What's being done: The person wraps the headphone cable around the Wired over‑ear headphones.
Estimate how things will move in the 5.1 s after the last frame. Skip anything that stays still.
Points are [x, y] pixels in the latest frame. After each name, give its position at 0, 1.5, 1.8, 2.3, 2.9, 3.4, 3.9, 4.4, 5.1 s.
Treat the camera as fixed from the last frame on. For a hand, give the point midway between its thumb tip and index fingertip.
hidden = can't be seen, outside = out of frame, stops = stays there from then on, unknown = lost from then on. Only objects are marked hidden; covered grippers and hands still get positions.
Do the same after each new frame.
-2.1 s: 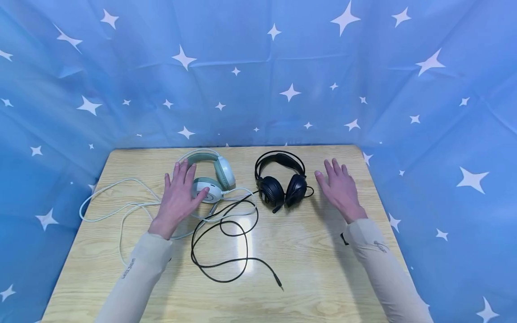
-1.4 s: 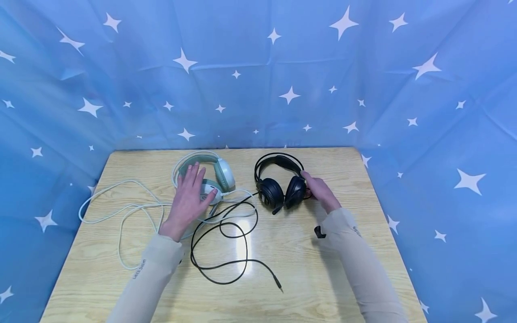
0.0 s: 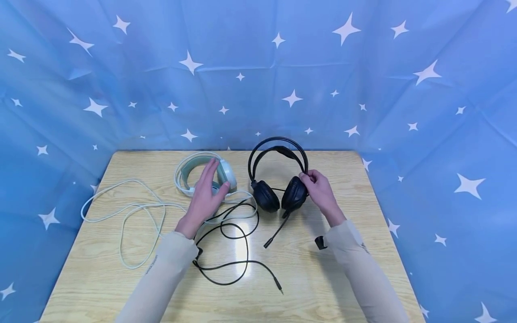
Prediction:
black wired over-ear headset: [279, 180] [263, 195] [264, 192] [267, 195] [262, 197] [261, 196] [264, 196] [254, 188] [249, 184]
left hand: [229, 171] [251, 173] [247, 174] [250, 180] [254, 175] [254, 181] [253, 183] [233, 172] [223, 170]
right hand: [307, 175] [287, 178] [287, 174] [288, 173] [277, 173] [273, 174] [272, 171] [299, 167] [307, 185]

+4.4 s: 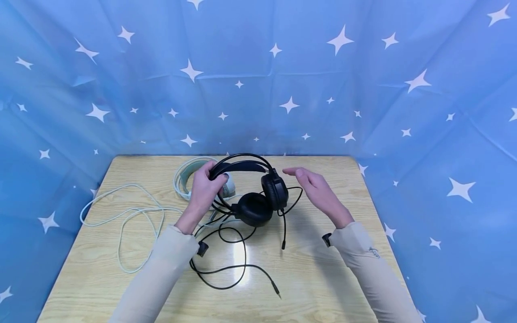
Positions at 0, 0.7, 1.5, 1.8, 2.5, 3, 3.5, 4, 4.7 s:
black wired over-ear headset: [252, 191] [246, 188] [245, 192] [248, 198] [247, 201] [250, 202] [252, 183] [253, 156] [234, 151]
left hand: [232, 175] [222, 173] [222, 174] [224, 178] [217, 180] [218, 179] [209, 171] [208, 159] [196, 164]
right hand: [296, 170] [304, 189] [300, 185] [296, 185] [280, 174] [277, 172] unknown

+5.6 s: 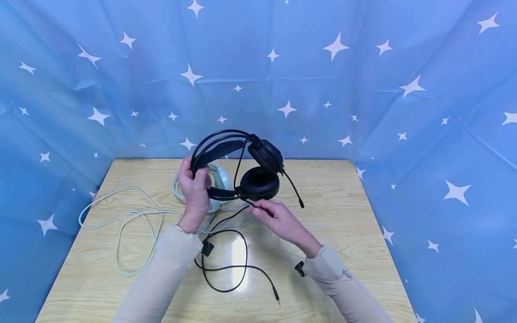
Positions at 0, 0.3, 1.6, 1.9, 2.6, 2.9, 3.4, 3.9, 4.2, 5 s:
black wired over-ear headset: [242, 167] [241, 167] [232, 168] [232, 170] [238, 177] [239, 180] [225, 170] [231, 171] [236, 178] [243, 192]
left hand: [210, 166] [214, 163] [205, 164] [211, 166] [220, 169] [220, 172] [203, 167] [209, 168] [215, 169] [210, 173]
right hand: [257, 211] [264, 207] [298, 203] [312, 196] [310, 173] [306, 164] [316, 168] [327, 157] [318, 142] [290, 140]

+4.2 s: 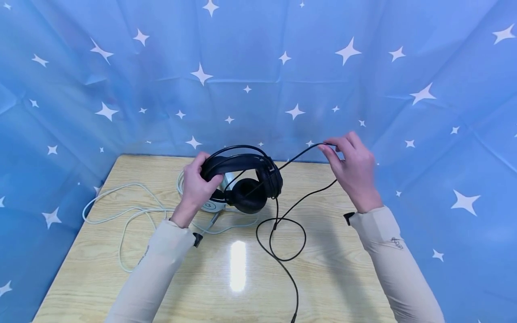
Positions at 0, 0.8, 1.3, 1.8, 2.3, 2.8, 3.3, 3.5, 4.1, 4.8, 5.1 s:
black wired over-ear headset: [245, 179] [252, 193] [257, 185] [261, 180] [269, 186] [263, 172] [258, 161] [253, 156] [254, 159] [246, 162] [247, 165]
left hand: [224, 169] [220, 173] [215, 169] [217, 172] [228, 172] [221, 168] [216, 164] [212, 163] [213, 168] [213, 165] [219, 166]
right hand: [329, 146] [299, 142] [282, 161] [277, 168] [291, 172] [276, 186] [282, 198] [272, 199] [257, 206] [263, 212] [268, 205]

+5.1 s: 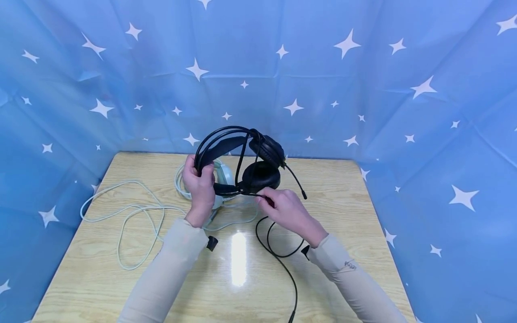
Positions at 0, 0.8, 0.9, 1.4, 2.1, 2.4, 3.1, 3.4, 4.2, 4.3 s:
black wired over-ear headset: [244, 162] [241, 167] [239, 168] [242, 169] [247, 178] [249, 182] [253, 193] stops
left hand: [215, 164] [219, 167] [219, 168] [221, 168] [229, 173] [231, 174] [231, 177] [227, 176] stops
right hand: [266, 203] [281, 201] [286, 199] [296, 188] [295, 173] [295, 170] [294, 168] [292, 165] [283, 163] [282, 164]

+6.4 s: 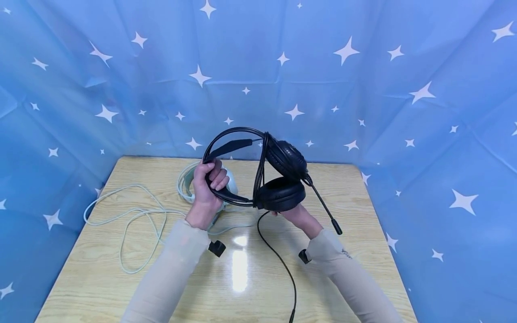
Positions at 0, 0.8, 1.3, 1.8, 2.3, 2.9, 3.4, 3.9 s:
black wired over-ear headset: [259, 170] [255, 162] [253, 163] [251, 163] [247, 164] [242, 166] [240, 170] [245, 182]
left hand: [217, 169] [214, 167] [217, 167] [219, 168] [220, 169] [219, 170] [220, 172] [225, 176]
right hand: [277, 206] [253, 204] [255, 207] [261, 210] [266, 205] [289, 176] [301, 167] [299, 162]

